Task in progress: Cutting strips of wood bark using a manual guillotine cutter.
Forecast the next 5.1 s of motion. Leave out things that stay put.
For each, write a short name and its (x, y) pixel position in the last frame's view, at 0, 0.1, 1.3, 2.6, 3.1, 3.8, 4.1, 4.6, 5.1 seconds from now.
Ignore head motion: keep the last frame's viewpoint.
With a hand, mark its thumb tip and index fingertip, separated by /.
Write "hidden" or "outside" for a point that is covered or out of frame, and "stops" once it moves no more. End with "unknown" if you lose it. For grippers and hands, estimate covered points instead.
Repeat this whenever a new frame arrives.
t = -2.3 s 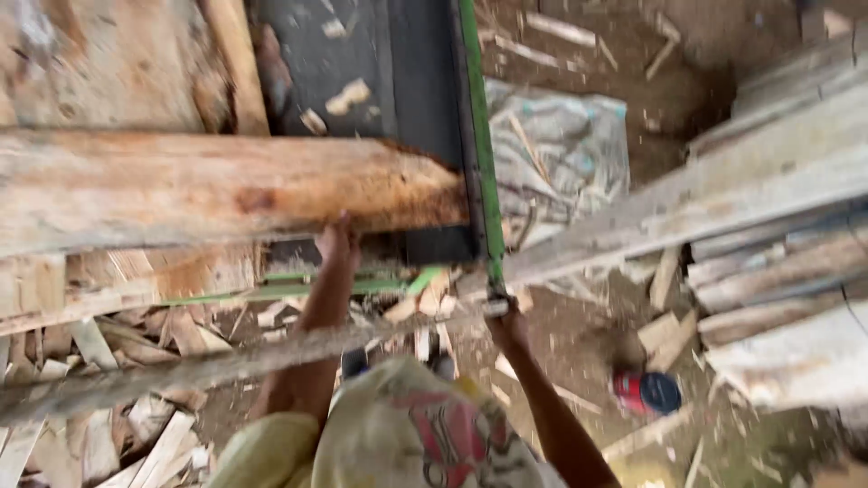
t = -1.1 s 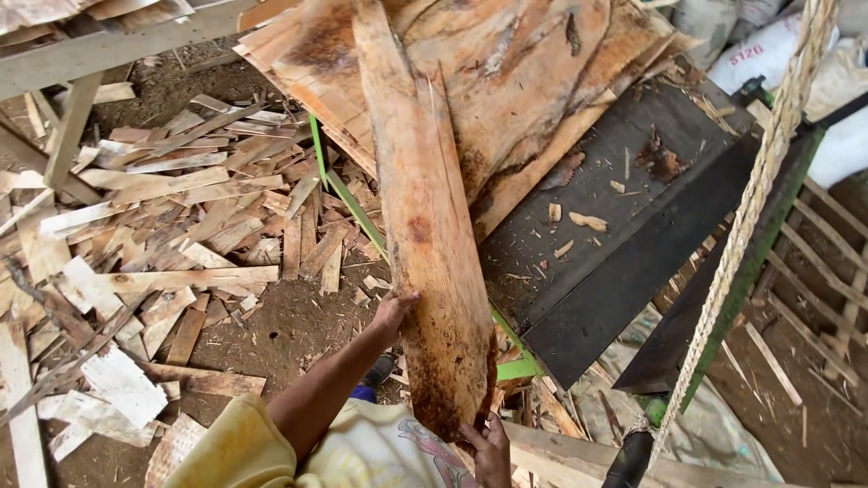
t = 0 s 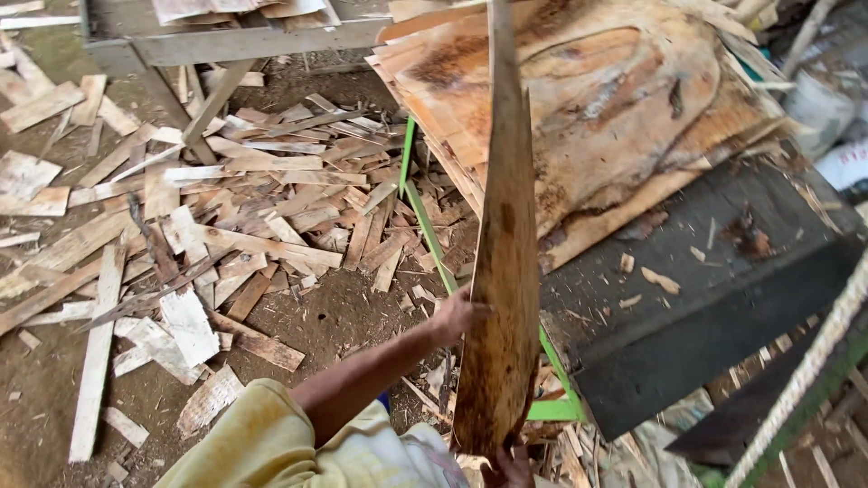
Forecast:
tapered wood veneer strip: (505, 237) (506, 234) outside stops
notched irregular wood veneer strip: (651, 136) (651, 136) (651, 136) (651, 136) (651, 136) (651, 136) (574, 151) (577, 148) (550, 160)
left hand: (487, 314)/(494, 284) (488, 313)/(489, 285) (275, 288)/(285, 299) (451, 200)/(457, 173) (475, 207)/(474, 166) (478, 208)/(484, 171) (487, 208)/(483, 170) (492, 166)/(492, 166) (460, 199)/(466, 203)
right hand: (500, 462)/(510, 437) (499, 443)/(508, 425) (390, 128)/(393, 116) unknown

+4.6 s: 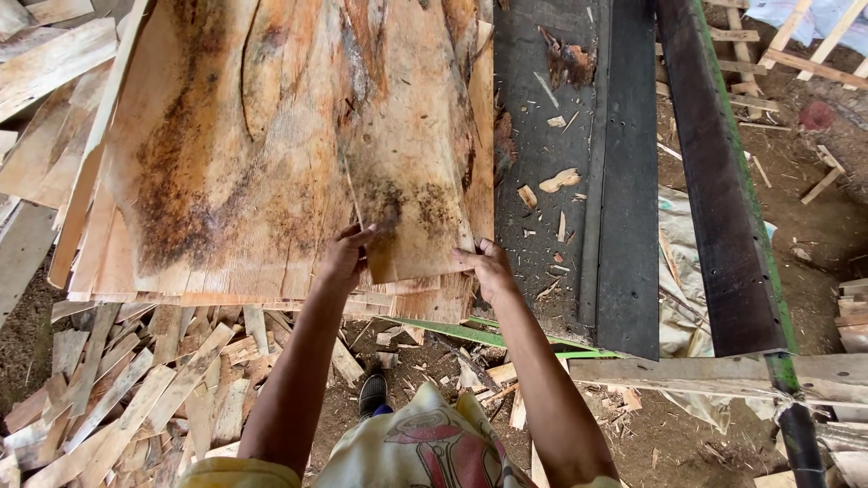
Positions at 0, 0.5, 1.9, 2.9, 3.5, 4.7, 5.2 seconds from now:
notched irregular wood veneer strip: (407, 122) (404, 175) (604, 164) (524, 200) (530, 197) (564, 215) (563, 221)
curved wood veneer strip with red spot: hidden hidden (416, 160) (416, 160) (416, 160) (461, 173) (407, 191)
left hand: (372, 231)/(368, 223) (395, 303)/(400, 297) (409, 310)/(390, 273) (418, 306)/(401, 272) (421, 309)/(405, 273) (417, 327)/(411, 328) unknown
right hand: (455, 251)/(462, 247) (424, 366)/(454, 303) (762, 249)/(792, 242) (570, 357)/(567, 358) (569, 345)/(566, 351) (575, 376)/(585, 365) unknown

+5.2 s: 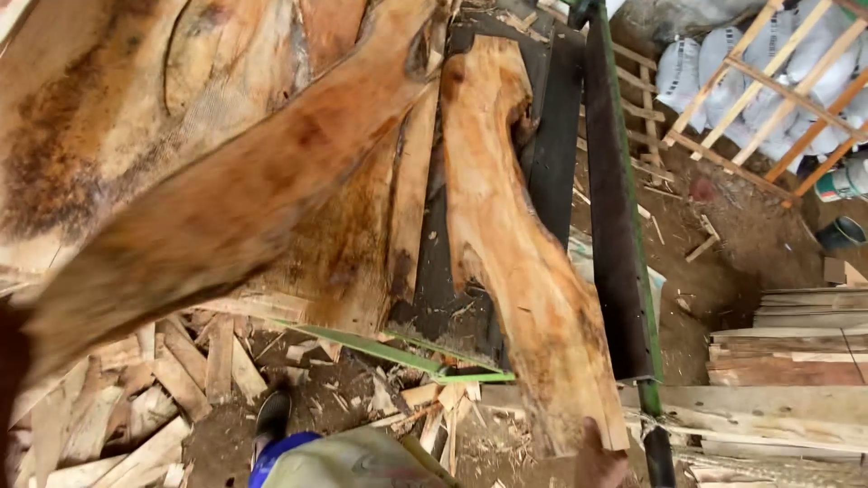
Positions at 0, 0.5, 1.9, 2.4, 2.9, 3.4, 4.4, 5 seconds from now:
notched irregular wood veneer strip: (480, 236) (484, 241) (546, 243) (536, 251) (532, 249) (544, 227) (533, 237) (527, 234)
curved wood veneer strip with red spot: (333, 192) (274, 204) (290, 177) stops
green guillotine blade lever: (617, 203) (617, 203) (617, 203) (617, 203) (602, 219) (597, 217) (577, 246) (599, 227)

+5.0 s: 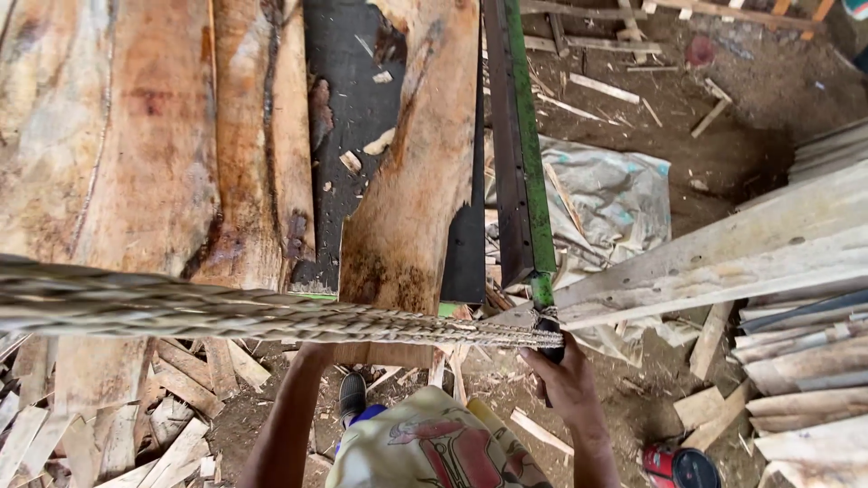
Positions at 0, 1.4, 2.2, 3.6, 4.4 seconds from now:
notched irregular wood veneer strip: (423, 163) (424, 156) (422, 164) (422, 152) (411, 191)
left hand: (348, 300)/(356, 301) (358, 322)/(353, 302) (453, 328)/(446, 304) (371, 279)/(377, 264) (385, 335)/(385, 328)

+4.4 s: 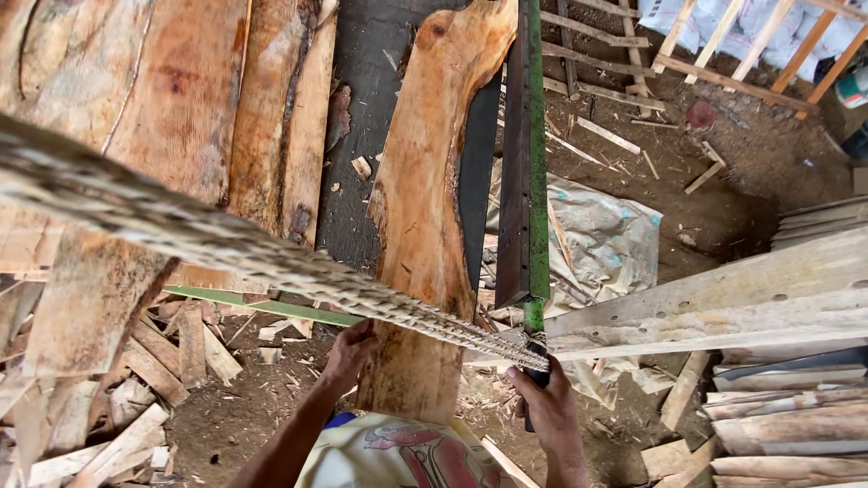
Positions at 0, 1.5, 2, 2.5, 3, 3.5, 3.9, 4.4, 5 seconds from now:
notched irregular wood veneer strip: (420, 203) (450, 211) (459, 207) (460, 197) (464, 196) (466, 200) (454, 192) (449, 189) (457, 180)
left hand: (376, 341)/(377, 334) (425, 359)/(422, 336) (435, 339)/(435, 325) (427, 335)/(431, 334) (415, 325)/(420, 331) (440, 322)/(440, 319) (435, 318)/(433, 320) (431, 312)/(431, 309) (435, 299)/(435, 294)
right hand: (510, 369)/(531, 347) (524, 367)/(533, 343) (526, 366)/(533, 347) (529, 370)/(538, 350) (528, 372)/(539, 350) (525, 382)/(534, 361) (509, 378)/(512, 361) (512, 375)/(523, 354) (516, 383)/(515, 369)

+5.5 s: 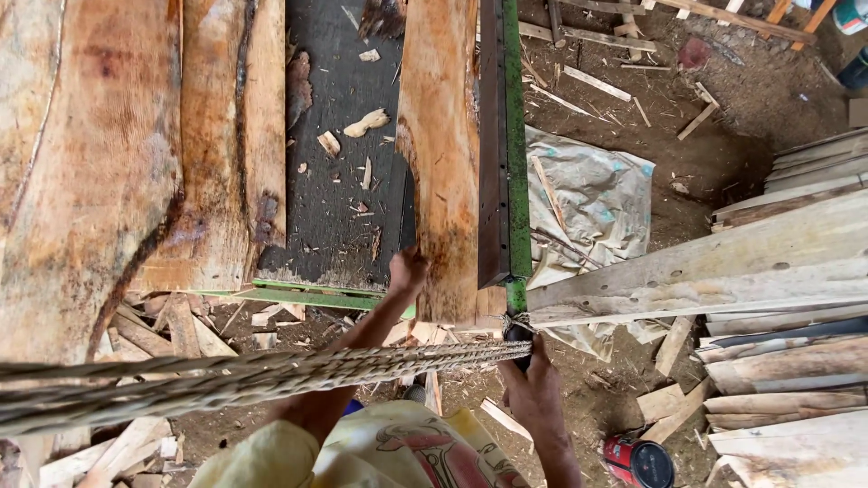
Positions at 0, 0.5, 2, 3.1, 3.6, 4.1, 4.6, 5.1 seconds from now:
notched irregular wood veneer strip: (441, 149) (438, 146) (415, 142) (385, 181) (317, 218) (266, 291) (264, 285) (222, 177)
green guillotine blade lever: (502, 136) (483, 147) (508, 136) (513, 153) (510, 144) (510, 143) (524, 153) (527, 169)
left hand: (420, 260)/(423, 263) (418, 245)/(421, 245) (411, 332)/(393, 308) (322, 326)/(320, 311) (234, 302)/(250, 303) (182, 390)/(170, 410) (227, 352)/(223, 349) (90, 192)/(69, 175)
right hand: (501, 359)/(513, 341) (484, 354)/(502, 336) (504, 359)/(526, 331) (509, 362)/(534, 335) (513, 361)/(537, 335) (514, 364)/(530, 342) (517, 371)/(536, 344) (513, 375)/(527, 352)

